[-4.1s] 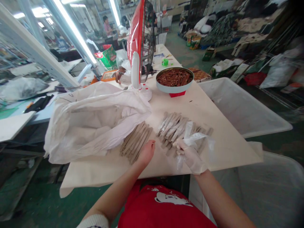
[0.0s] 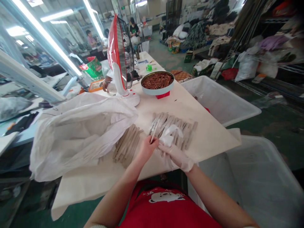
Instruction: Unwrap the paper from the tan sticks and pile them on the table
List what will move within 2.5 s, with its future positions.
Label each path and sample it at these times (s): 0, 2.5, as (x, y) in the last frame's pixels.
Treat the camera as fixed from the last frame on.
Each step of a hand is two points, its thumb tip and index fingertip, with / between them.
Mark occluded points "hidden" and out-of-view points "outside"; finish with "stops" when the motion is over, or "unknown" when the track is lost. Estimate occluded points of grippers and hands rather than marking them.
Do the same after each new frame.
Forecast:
crumpled white paper strips: (169, 136) (175, 144)
left hand: (158, 140)/(158, 142) (169, 131)/(169, 135)
right hand: (161, 143)/(158, 140) (168, 136)/(166, 134)

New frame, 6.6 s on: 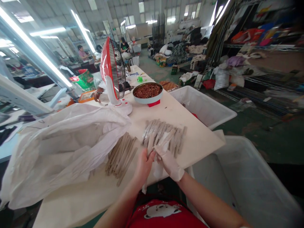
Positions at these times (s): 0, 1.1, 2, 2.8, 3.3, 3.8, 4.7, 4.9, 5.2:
crumpled white paper strips: (160, 161) (168, 144) hidden (170, 141) (171, 142) (173, 139) (168, 144) (162, 148) (159, 147)
tan stick: (149, 152) (153, 151) (159, 143) (156, 167) (160, 139) (162, 143) hidden hidden hidden
left hand: (152, 153)/(149, 158) (161, 146)/(160, 148) (164, 149)/(162, 151) (164, 155)/(166, 166) (151, 152)/(150, 160) (155, 150)/(153, 157) (160, 143)/(161, 145) (153, 147)/(155, 149) (141, 156)/(142, 156)
right hand: (159, 143)/(157, 144) (171, 131)/(165, 129) unknown

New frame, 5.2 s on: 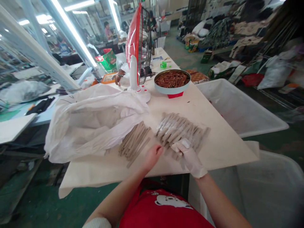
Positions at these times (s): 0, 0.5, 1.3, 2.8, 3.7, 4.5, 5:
crumpled white paper strips: (182, 147) (191, 146) (205, 140) (179, 152) (183, 138) (182, 142) (187, 142)
tan stick: (139, 153) (147, 148) (175, 146) (177, 139) hidden hidden hidden
left hand: (158, 149)/(159, 150) (145, 154)/(146, 153) (167, 159)/(168, 161) (167, 149)/(165, 153) unknown
right hand: (177, 143)/(179, 148) (183, 139)/(184, 145) (199, 134)/(195, 138) (182, 138)/(173, 138) (187, 126)/(182, 124) (174, 137)/(172, 143) (184, 132)/(180, 136)

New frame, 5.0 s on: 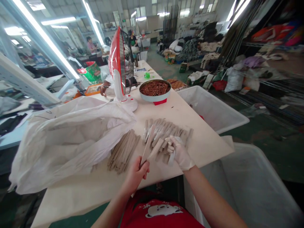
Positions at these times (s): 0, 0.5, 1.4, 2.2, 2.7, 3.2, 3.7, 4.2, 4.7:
crumpled white paper strips: (174, 146) (171, 146) (165, 146) (165, 142) (165, 145) (169, 145) (174, 146) (174, 147) (167, 155)
tan stick: (146, 148) (156, 143) (156, 142) (163, 134) (156, 137) (151, 152) (154, 153) (154, 156) (165, 139)
tan stick: (156, 150) (163, 146) hidden hidden hidden hidden hidden hidden hidden
left hand: (149, 161)/(147, 165) (155, 161)/(153, 163) (153, 154)/(152, 158) (157, 142)/(157, 146) (152, 150)/(154, 153) (142, 166)/(144, 168) (144, 167)/(144, 168) (144, 168)/(143, 167) (151, 157)/(151, 160)

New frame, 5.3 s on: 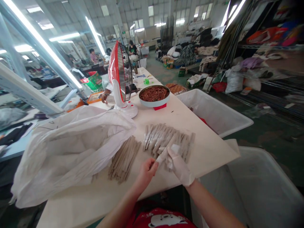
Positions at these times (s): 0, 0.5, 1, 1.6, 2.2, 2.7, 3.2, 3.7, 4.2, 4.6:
crumpled white paper strips: (172, 155) (168, 145) (166, 147) (173, 147) (178, 146) (178, 148) (172, 151) (170, 151) (171, 149) (175, 150)
bunch of tan sticks: hidden hidden (130, 152) (134, 152) (150, 158) (151, 161) (151, 152) (141, 139) (145, 149) (151, 163)
tan stick: hidden hidden hidden hidden (164, 157) (167, 155) (170, 150) hidden hidden hidden
left hand: (156, 162)/(155, 168) (148, 137)/(149, 139) (133, 160)/(133, 157) (136, 156)/(135, 158) (154, 166)/(151, 167) (157, 166)/(154, 166) (156, 162)/(153, 163) (146, 145)/(146, 147) unknown
right hand: (168, 147)/(164, 150) (171, 136)/(166, 139) (164, 142)/(165, 152) (172, 141)/(171, 146) (175, 141)/(175, 148) (165, 150)/(165, 156) (170, 147)/(163, 149) (168, 142)/(162, 142) (167, 143)/(165, 147) (174, 139)/(174, 149)

